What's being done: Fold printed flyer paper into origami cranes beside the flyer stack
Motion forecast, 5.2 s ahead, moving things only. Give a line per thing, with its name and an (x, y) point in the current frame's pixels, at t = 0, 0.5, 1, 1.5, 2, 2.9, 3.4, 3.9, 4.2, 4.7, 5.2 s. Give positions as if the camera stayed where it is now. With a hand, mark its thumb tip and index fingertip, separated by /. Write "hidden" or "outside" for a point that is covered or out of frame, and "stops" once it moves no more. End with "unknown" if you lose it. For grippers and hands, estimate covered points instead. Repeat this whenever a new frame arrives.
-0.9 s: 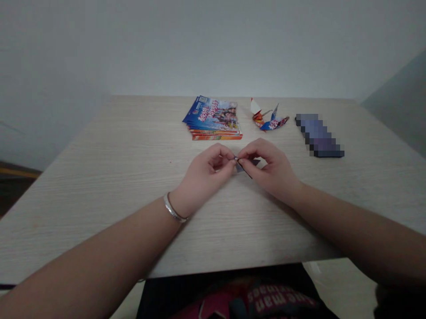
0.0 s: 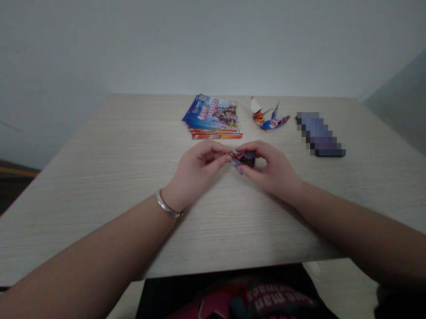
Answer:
partly folded flyer paper: (243, 159) (245, 164) (246, 163) (246, 163) (245, 166) (244, 166) (246, 167) (245, 178) (243, 181) (241, 183) (241, 185)
left hand: (234, 158)/(230, 157) (236, 161)/(234, 156) (236, 163)/(234, 163) (237, 163)/(233, 162) (236, 163)/(227, 158) (233, 165)/(234, 163) (234, 167)/(235, 171) (236, 168)/(232, 171) (238, 169)/(234, 170) (235, 167)/(235, 169) (235, 167)/(234, 168)
right hand: (238, 167)/(237, 154) (240, 163)/(236, 163) (240, 164)/(240, 164) (242, 164)/(240, 164) (246, 160)/(239, 164) (242, 164)/(239, 166) (241, 167)/(243, 168) (241, 167)/(242, 169) (239, 168)/(241, 169) (236, 167)/(239, 168) (235, 167)/(239, 169)

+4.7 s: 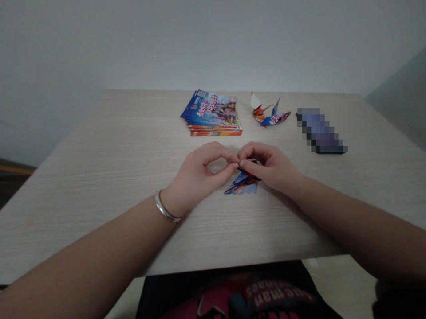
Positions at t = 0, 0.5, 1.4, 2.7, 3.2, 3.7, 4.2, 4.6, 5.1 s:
partly folded flyer paper: (243, 181) (242, 183) (242, 161) (234, 158) (234, 159) (238, 163) (234, 159) stops
left hand: (237, 165)/(236, 166) (236, 164)/(235, 166) (243, 181)/(240, 155) (238, 168)/(238, 155) (238, 166)/(236, 162) (239, 168)/(233, 168) (236, 163)/(226, 151) (229, 163)/(233, 153) (229, 166)/(231, 154)
right hand: (238, 164)/(241, 166) (237, 165)/(241, 166) (243, 151)/(250, 149) (234, 163)/(243, 157) (237, 163)/(239, 157) (240, 162)/(244, 159) (237, 159)/(241, 158) (237, 162)/(240, 157) (239, 161)/(234, 154)

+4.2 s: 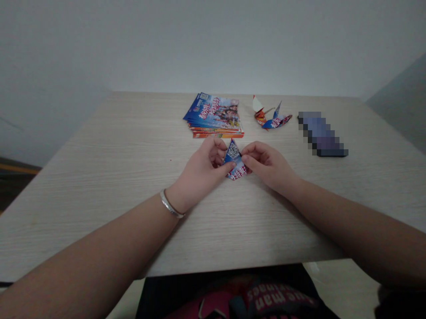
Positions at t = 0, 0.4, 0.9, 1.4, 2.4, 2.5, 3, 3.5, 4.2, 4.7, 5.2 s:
partly folded flyer paper: (235, 161) (235, 163) (234, 164) (234, 162) (236, 164) (235, 163) (235, 163) (236, 163) (240, 159) (241, 159) (243, 157)
left hand: (237, 165)/(227, 153) (230, 165)/(234, 155) (230, 167)/(232, 156) (236, 171)/(233, 161) (234, 169)/(236, 153) (238, 170)/(235, 152) (233, 169)/(234, 149) (235, 179)/(232, 150) (235, 196)/(237, 166) (235, 185)/(236, 165) (240, 198)/(242, 168)
right hand: (238, 161)/(242, 160) (238, 163)/(241, 159) (240, 163)/(235, 156) (239, 164)/(231, 151) (239, 164)/(232, 147) (239, 164)/(232, 147) (239, 165)/(233, 147) (233, 177)/(233, 147) (242, 162)/(238, 143) (246, 154)/(238, 142) (242, 155)/(245, 145)

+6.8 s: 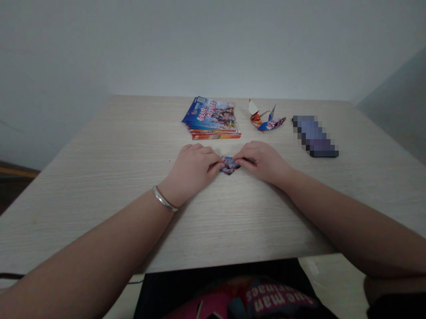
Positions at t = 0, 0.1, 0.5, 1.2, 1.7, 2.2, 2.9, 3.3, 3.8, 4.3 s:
partly folded flyer paper: (229, 165) (228, 165) (228, 164) (229, 166) (225, 165) (221, 158) (225, 165) (226, 167) (230, 153) (227, 154)
left hand: (224, 165)/(219, 166) (221, 164)/(219, 162) (220, 164)/(221, 157) (221, 166)/(219, 169) (217, 166)/(217, 167) (224, 164)/(227, 162) (226, 157)/(224, 166) (222, 151)/(222, 164) (230, 164)/(228, 149) unknown
right hand: (235, 162)/(231, 164) (236, 161)/(231, 160) (234, 162)/(230, 158) (238, 165)/(237, 165) (250, 160)/(249, 161) (229, 169)/(231, 161) (229, 165)/(231, 159) (229, 167)/(233, 162) (232, 159)/(239, 148) (225, 170)/(230, 157)

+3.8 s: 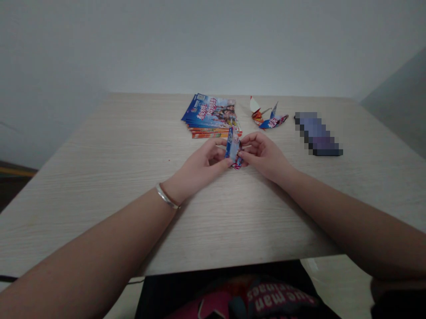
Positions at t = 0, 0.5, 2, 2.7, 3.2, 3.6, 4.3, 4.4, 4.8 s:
partly folded flyer paper: (234, 150) (230, 151) (234, 159) (233, 157) (230, 158) (231, 161) stops
right hand: (236, 156)/(243, 145) (229, 168)/(233, 154) (237, 164)/(238, 150) (236, 161)/(238, 145) (237, 161)/(239, 159) (240, 166)/(235, 167) (253, 163)/(235, 160) (256, 163)/(238, 161) (250, 166)/(237, 163)

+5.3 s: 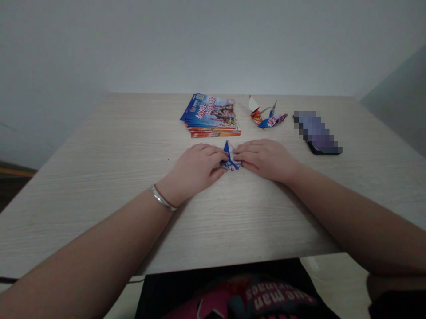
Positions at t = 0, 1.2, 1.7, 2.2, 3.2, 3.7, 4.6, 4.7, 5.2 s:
left hand: (226, 170)/(227, 162) (223, 155)/(220, 145) (225, 168)/(229, 161) (225, 170)/(225, 166) (223, 162)/(221, 159) (229, 166)/(225, 164) (238, 187)/(234, 159) (237, 189)/(235, 160) (235, 186)/(240, 164)
right hand: (241, 162)/(234, 160) (232, 159)/(234, 145) (238, 165)/(233, 161) (241, 171)/(234, 165) (234, 158)/(241, 163) (234, 158)/(240, 158) (236, 154)/(239, 152) (237, 154)/(240, 152) (242, 157)/(236, 145)

